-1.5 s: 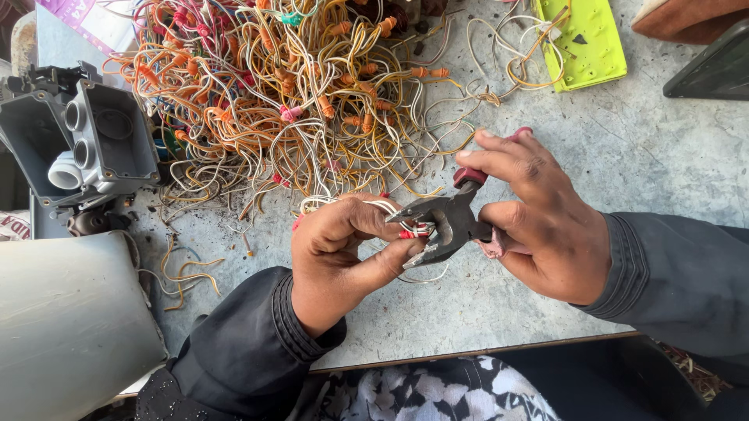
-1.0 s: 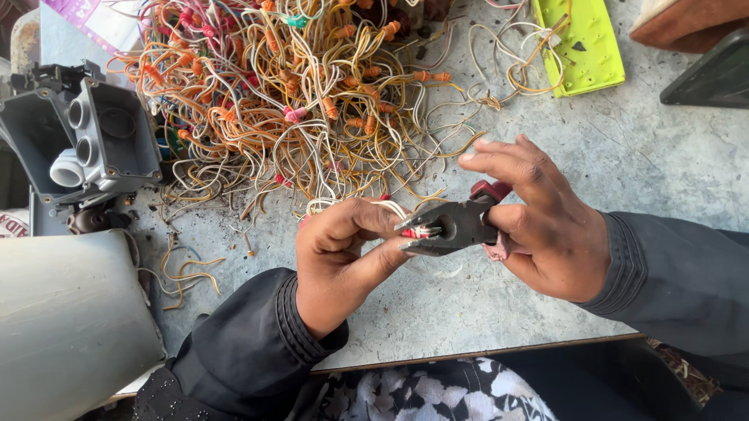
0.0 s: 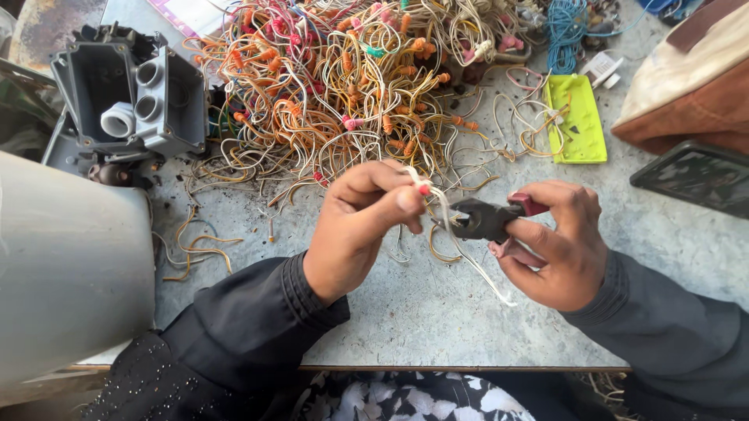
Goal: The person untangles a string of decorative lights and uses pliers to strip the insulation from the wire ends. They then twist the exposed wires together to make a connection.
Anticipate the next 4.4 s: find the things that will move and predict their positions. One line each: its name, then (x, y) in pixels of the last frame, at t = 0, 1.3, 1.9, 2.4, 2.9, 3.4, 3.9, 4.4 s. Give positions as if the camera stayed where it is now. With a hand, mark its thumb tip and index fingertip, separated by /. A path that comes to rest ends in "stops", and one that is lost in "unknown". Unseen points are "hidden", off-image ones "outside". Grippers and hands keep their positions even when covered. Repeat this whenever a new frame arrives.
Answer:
red-handled pliers: (501, 220) (501, 242) (506, 245) (508, 245) (507, 256) (506, 259) (503, 258) (500, 266)
white wire string with red light sockets: (419, 185) (450, 228) (450, 222) (447, 225) (453, 231) (455, 231) (452, 230) (459, 241)
left hand: (409, 198)/(412, 195) (448, 256)/(448, 239) (455, 256)/(450, 237) (451, 258)/(443, 237) (454, 264)/(453, 249) (456, 258)/(450, 244) (457, 262)/(444, 244) (463, 272)/(458, 258)
right hand: (502, 246)/(508, 225) (498, 262)/(506, 238) (506, 266)/(514, 242) (509, 267)/(517, 243) (510, 275)/(520, 254) (509, 279)/(515, 257) (509, 278)/(516, 257) (496, 283)/(538, 258)

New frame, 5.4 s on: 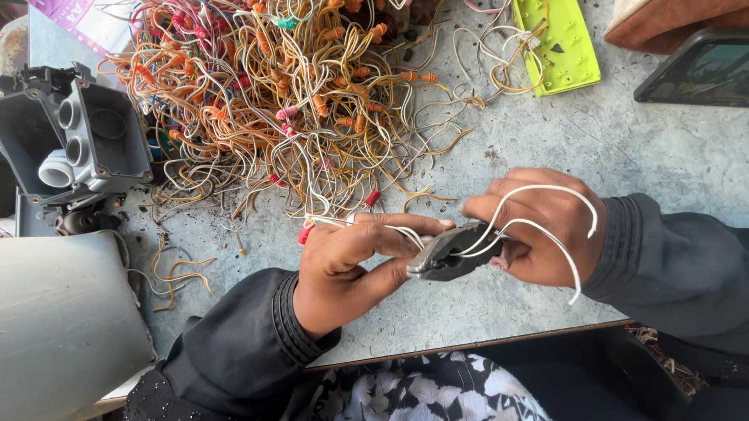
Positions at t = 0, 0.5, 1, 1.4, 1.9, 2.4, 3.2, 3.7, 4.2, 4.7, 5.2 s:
red-handled pliers: (473, 246) (453, 215) (474, 204) (471, 192) (458, 196) (460, 208) (465, 215) (471, 220) (468, 215) (468, 205) (472, 233)
white wire string with red light sockets: (410, 236) (387, 211) (401, 201) (393, 193) (378, 186) (382, 208) (390, 208) (397, 208) (392, 203) (389, 198) (373, 232)
left hand: (417, 260)/(410, 253) (414, 245)/(398, 238) (413, 234)/(404, 221) (405, 222)/(400, 206) (402, 217)/(392, 205) (418, 244)/(407, 235) (422, 246)/(402, 233) (423, 246)/(408, 234) (420, 239)/(402, 229) (413, 231)/(398, 225) (420, 267)/(394, 256)
right hand: (488, 251)/(467, 205) (472, 221)/(458, 155) (485, 211)/(486, 165) (481, 203)/(494, 183) (469, 217)/(477, 192) (474, 227)/(479, 200) (480, 247)/(470, 217) (484, 259)/(467, 225) (474, 258)/(464, 219) (484, 238)/(487, 198) (482, 246)/(488, 218)

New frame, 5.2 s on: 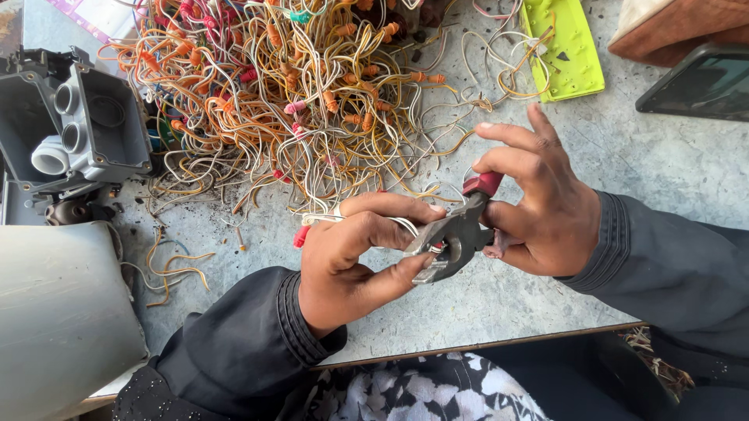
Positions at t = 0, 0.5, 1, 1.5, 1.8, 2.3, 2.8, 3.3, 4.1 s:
red-handled pliers: (472, 229) (472, 234) (468, 224) (468, 237) (462, 225) (477, 187) (465, 193) (454, 194) (454, 194)
white wire string with red light sockets: (380, 222) (374, 228) (372, 216) (377, 226) (373, 212) (356, 184) (338, 200) (395, 242) (415, 239)
left hand: (425, 257)/(401, 245) (424, 263)/(399, 255) (420, 249)/(398, 240) (416, 258)/(405, 250) (418, 250)/(403, 235) (408, 216)/(404, 193) (393, 228)/(390, 214) (440, 283)/(446, 272) (450, 278)/(442, 264)
right hand: (480, 242)/(488, 214) (482, 248)/(491, 217) (482, 252)/(494, 214) (490, 247)/(510, 219) (485, 240)/(510, 219) (477, 230)/(488, 206) (482, 214)/(469, 195) (467, 266)/(431, 250) (468, 273)/(460, 254)

